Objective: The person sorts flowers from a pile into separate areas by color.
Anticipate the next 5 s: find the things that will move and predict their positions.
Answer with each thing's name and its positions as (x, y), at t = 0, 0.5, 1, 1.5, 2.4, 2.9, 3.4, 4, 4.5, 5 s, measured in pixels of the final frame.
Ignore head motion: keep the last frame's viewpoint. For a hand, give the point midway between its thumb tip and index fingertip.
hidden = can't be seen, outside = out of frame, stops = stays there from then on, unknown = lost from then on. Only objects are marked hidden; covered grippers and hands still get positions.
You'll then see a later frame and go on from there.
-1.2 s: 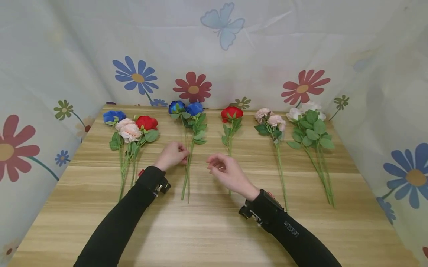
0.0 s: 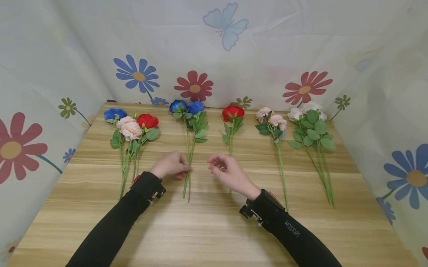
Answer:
pink peony stem: (129, 152) (129, 152) (129, 152) (129, 152) (129, 152) (129, 152) (129, 152) (130, 153) (130, 149) (128, 140)
left hand: (193, 171) (191, 170) (172, 165) (147, 164) (129, 170) (132, 179) (132, 181) (135, 178) (137, 172) (135, 165)
right hand: (213, 165) (214, 165) (213, 164) (202, 166) (163, 168) (162, 170) (163, 172) (168, 173) (172, 171) (178, 169)

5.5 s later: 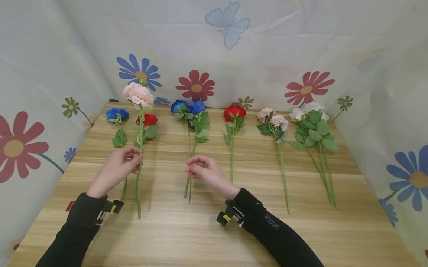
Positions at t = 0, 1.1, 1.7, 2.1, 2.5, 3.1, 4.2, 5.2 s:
pink peony stem: (141, 126) (196, 122) (209, 127) (215, 130) (221, 133) (242, 130) (279, 138) (263, 147)
left hand: (151, 154) (204, 147) (219, 153) (223, 154) (215, 152) (188, 152) (170, 155) (169, 157)
right hand: (193, 164) (213, 169) (212, 172) (217, 174) (224, 176) (246, 173) (287, 179) (283, 185)

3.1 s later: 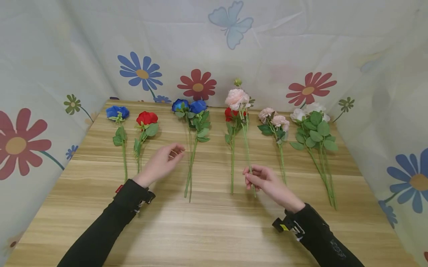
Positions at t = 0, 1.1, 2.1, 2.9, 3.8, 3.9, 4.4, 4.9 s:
pink peony stem: (245, 130) (280, 139) (265, 147) (262, 147) (272, 146) (270, 145) stops
left hand: (189, 152) (171, 155) (170, 156) (169, 157) (168, 157) (168, 157) (162, 156) (146, 155)
right hand: (247, 174) (288, 180) (284, 186) (275, 171) (283, 169) (282, 167) (282, 163) (261, 155)

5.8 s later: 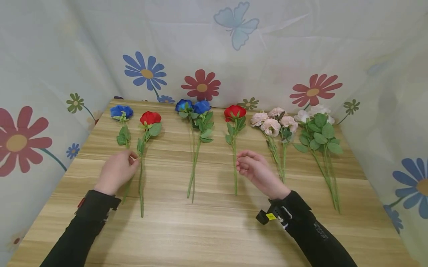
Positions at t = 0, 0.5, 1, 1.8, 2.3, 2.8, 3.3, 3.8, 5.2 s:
red rose: (143, 145) (143, 145) (143, 145) (143, 144) (145, 140) (159, 132) (184, 120) (199, 118) (232, 120)
left hand: (143, 158) (148, 156) (146, 161) (147, 168) (149, 164) (165, 158) (190, 150) (207, 146) (198, 146)
right hand: (240, 157) (232, 160) (202, 159) (191, 163) (194, 164) (202, 166) (211, 168) (211, 171) (234, 165)

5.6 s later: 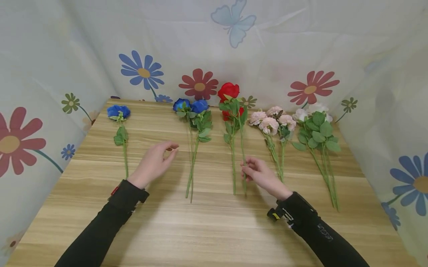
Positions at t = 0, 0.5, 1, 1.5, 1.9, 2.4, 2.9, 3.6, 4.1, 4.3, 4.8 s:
red rose: (239, 123) (235, 133) (233, 136) stops
left hand: (183, 148) (180, 151) (179, 152) (178, 152) (177, 153) (176, 153) (172, 153) (154, 154) (130, 157) stops
right hand: (244, 164) (243, 173) (244, 173) (244, 172) (240, 169) (240, 169) (244, 168) (236, 164) (224, 160) (215, 160) (180, 159)

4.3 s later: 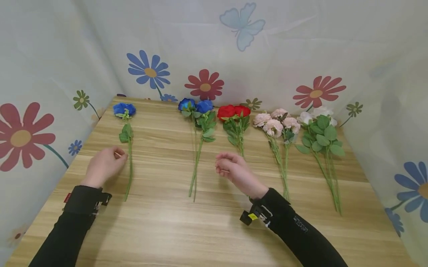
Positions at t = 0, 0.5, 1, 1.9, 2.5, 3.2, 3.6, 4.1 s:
blue rose with leafy stem: (129, 141) (129, 141) (130, 141) (131, 142) (145, 137) (179, 132) (196, 134) (198, 141)
left hand: (132, 154) (133, 155) (134, 153) (137, 155) (151, 151) (184, 150) (198, 151) (201, 158)
right hand: (219, 159) (185, 158) (170, 161) (180, 163) (198, 161) (224, 160) (238, 159) (241, 160)

